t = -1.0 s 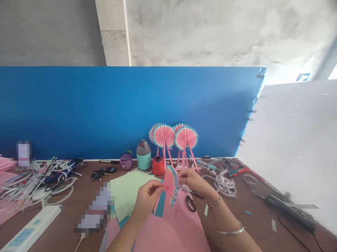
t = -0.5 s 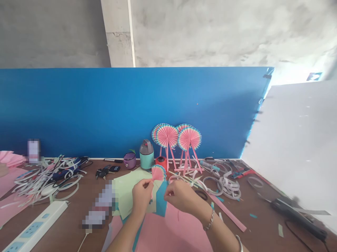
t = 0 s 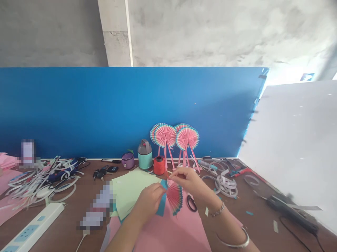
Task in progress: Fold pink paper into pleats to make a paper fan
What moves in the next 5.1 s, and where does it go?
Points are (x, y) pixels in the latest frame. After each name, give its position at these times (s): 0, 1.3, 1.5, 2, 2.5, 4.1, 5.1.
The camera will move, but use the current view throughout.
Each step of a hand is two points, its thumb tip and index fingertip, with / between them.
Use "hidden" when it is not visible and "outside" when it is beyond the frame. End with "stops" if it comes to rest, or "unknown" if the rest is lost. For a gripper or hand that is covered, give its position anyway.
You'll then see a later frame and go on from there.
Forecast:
pink pleated paper fan with teal edge: (175, 197) (164, 173) (151, 168) (168, 189) (188, 215) (172, 179) (179, 200)
left hand: (161, 192)/(167, 195) (158, 181)/(158, 180) (148, 175)/(148, 176) (156, 189)/(163, 189) (171, 203)/(178, 197) (162, 185)/(156, 184) (162, 196)/(170, 197)
right hand: (172, 177)/(171, 183) (169, 187)/(174, 191) (165, 191)/(167, 195) (174, 180)/(171, 187) (179, 172)/(179, 179) unknown

